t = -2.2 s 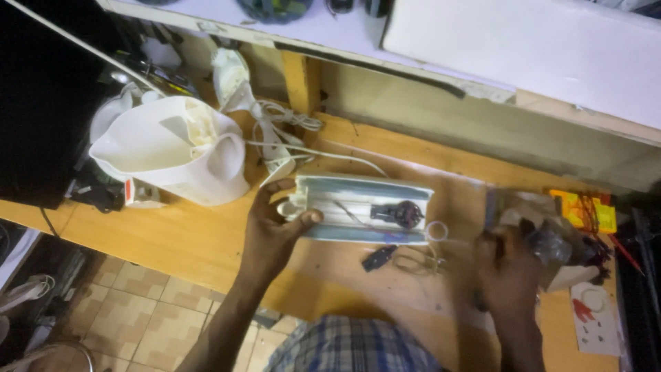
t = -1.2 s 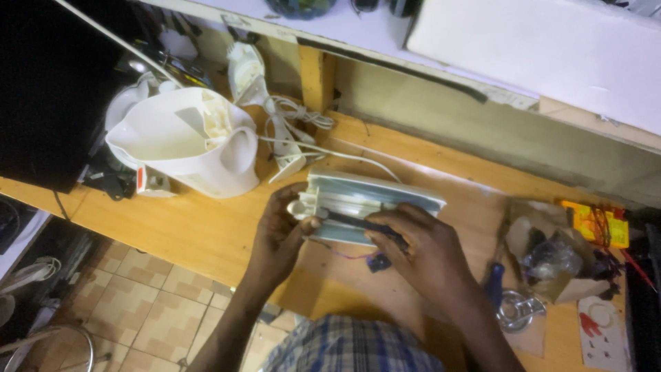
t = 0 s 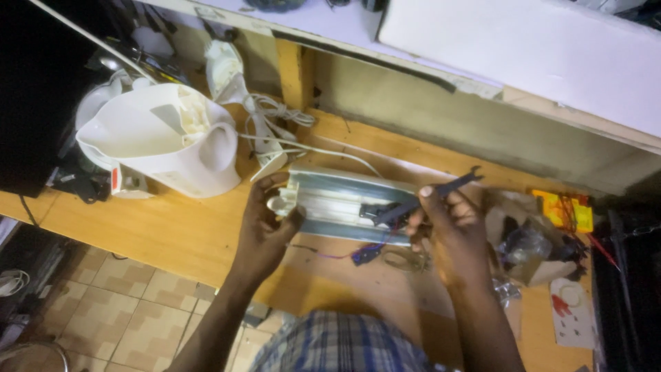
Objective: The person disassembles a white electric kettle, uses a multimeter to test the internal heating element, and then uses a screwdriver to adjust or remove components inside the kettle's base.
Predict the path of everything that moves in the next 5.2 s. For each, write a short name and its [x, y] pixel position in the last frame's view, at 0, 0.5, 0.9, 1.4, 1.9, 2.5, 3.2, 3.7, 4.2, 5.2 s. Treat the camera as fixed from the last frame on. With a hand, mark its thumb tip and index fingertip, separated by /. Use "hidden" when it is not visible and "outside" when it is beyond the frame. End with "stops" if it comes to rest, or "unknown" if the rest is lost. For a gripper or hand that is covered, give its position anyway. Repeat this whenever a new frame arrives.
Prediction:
long black plastic strip: [430, 196] [435, 197] [424, 222] [355, 249] [347, 258] [369, 209] [368, 190] [395, 169] [378, 169] [378, 176]
left hand: [295, 210]/[278, 175] [294, 205]/[279, 173] [304, 217]/[283, 186] [313, 251]/[296, 225] [312, 243]/[305, 233] [334, 129]/[322, 139] [393, 115]/[375, 121] [391, 80]/[382, 105] [351, 224]/[351, 208] [353, 240]/[344, 222]
right hand: [424, 190]/[420, 203] [438, 186]/[427, 187] [436, 204]/[462, 162] [388, 240]/[391, 234] [383, 257]/[386, 242] [426, 223]/[427, 225] [394, 230]/[391, 211] [380, 225]/[380, 217] [371, 218]/[369, 213] [368, 220]/[366, 219]

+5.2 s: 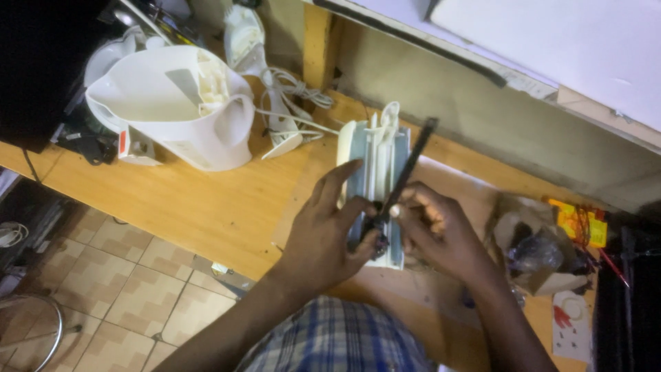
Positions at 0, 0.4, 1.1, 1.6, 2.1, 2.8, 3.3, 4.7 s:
long black plastic strip: [408, 169] [405, 173] [394, 171] [383, 181] [393, 179] [403, 188] [359, 175] [355, 169]
left hand: [377, 231]/[370, 213] [375, 229]/[365, 214] [373, 233]/[366, 216] [372, 239]/[362, 222] [377, 232]/[368, 219] [383, 231]/[374, 219] [369, 223]/[365, 212] [365, 232]/[357, 207]
right hand: [393, 213]/[390, 212] [389, 213]/[386, 213] [381, 231]/[386, 222] [376, 234]/[380, 228] [384, 238]/[388, 229] [381, 242]/[394, 234] [389, 241]/[382, 210] [368, 231]/[371, 216]

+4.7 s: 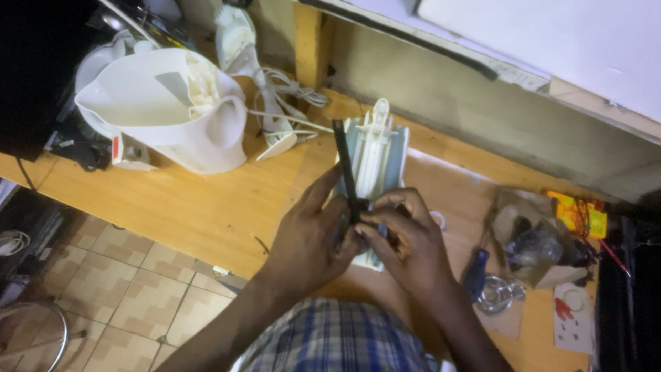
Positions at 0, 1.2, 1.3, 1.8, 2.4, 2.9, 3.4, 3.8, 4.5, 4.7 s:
white and blue kettle housing: [371, 188] [385, 187] [385, 187] [383, 188] [382, 188] [383, 190] stops
long black plastic strip: [346, 167] [405, 157] [412, 158] [414, 158] [418, 161] [417, 178] [425, 210] [427, 223] [427, 236] [427, 234]
left hand: [358, 231]/[349, 206] [372, 233]/[377, 199] [373, 233]/[377, 203] [373, 231]/[376, 206] [377, 234]/[376, 204] [373, 235]/[373, 202] [374, 234]/[378, 209] [376, 232]/[373, 212] stops
right hand: [360, 230]/[364, 215] [384, 198]/[393, 197] [389, 194]/[398, 194] [393, 194]/[400, 192] [397, 196]/[402, 196] [390, 210]/[396, 209] [394, 219]/[399, 221] [390, 225]/[382, 217] stops

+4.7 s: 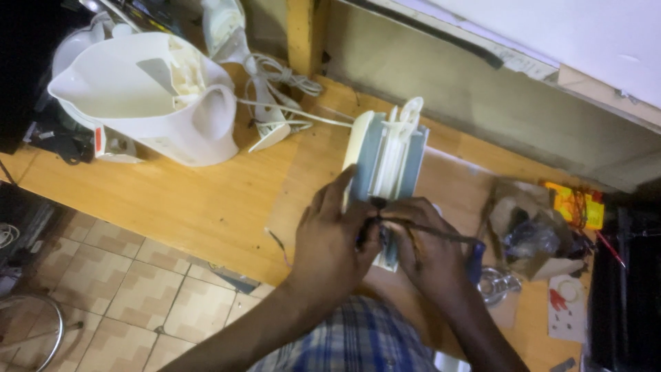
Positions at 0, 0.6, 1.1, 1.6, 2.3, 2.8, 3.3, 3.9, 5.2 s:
long black plastic strip: [428, 230] [427, 185] [422, 163] [420, 164] [425, 181] [428, 210] [416, 237] [409, 235] [408, 227]
right hand: [394, 223]/[385, 212] [391, 213]/[387, 207] [390, 208]/[389, 211] [388, 209]/[398, 220] [393, 215]/[392, 215] [396, 225]/[392, 218] [394, 232]/[384, 221] [388, 235]/[389, 217] [392, 236]/[393, 215]

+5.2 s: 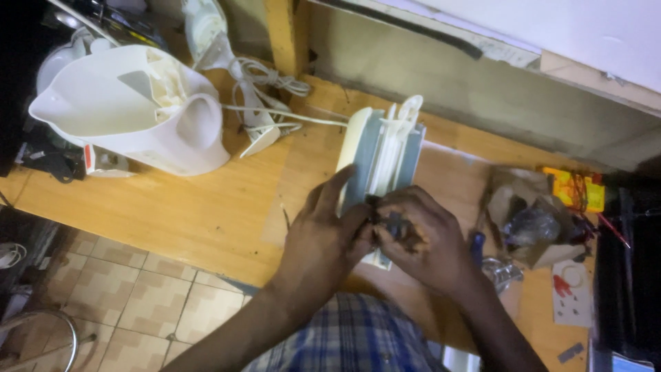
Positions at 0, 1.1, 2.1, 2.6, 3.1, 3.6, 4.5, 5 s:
long black plastic strip: [393, 223] [419, 191] [409, 168] [408, 167] [406, 163] [399, 156] [390, 143] [385, 143]
left hand: [370, 226]/[368, 207] [368, 224]/[365, 212] [368, 221]/[363, 214] [369, 220]/[368, 206] [359, 224]/[362, 207] stops
right hand: [378, 233]/[377, 212] [374, 225]/[372, 212] [383, 201]/[374, 206] [382, 204]/[374, 207] [378, 202]/[373, 207] [373, 198]/[384, 215] [381, 170]/[387, 154] [378, 170]/[387, 152]

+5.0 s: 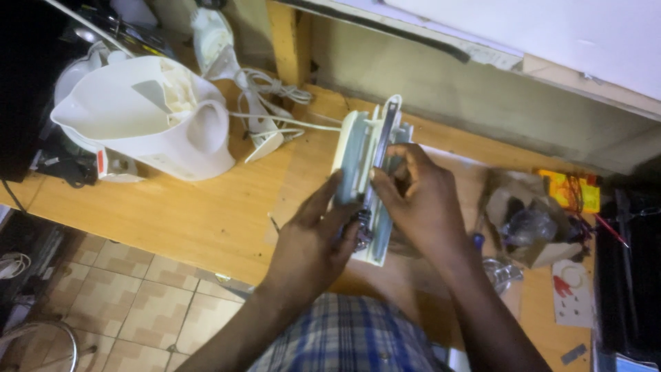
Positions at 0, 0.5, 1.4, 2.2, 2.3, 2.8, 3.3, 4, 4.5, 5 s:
white and blue kettle housing: [368, 185] [368, 184] [368, 189] [373, 190] [373, 189] [375, 190] stops
long black plastic strip: [381, 148] [385, 152] [370, 261] [373, 263] [373, 263] [387, 257] [403, 230] [424, 235] [434, 185] [410, 166]
left hand: [356, 225]/[359, 204] [349, 227]/[355, 200] [356, 218]/[350, 207] [357, 223]/[356, 200] [354, 223]/[355, 199] [354, 232]/[356, 197] [357, 234]/[357, 205] [368, 230]/[371, 215] [369, 231]/[367, 203] [357, 227]/[361, 209]
right hand: [374, 174]/[383, 156] [368, 179]/[382, 186] [366, 235]/[363, 216] [364, 241]/[366, 226] [364, 240]/[365, 227] [360, 233]/[361, 225] [369, 232]/[370, 220] [378, 226]/[382, 216] [390, 210]/[385, 200] [374, 208]/[383, 213]

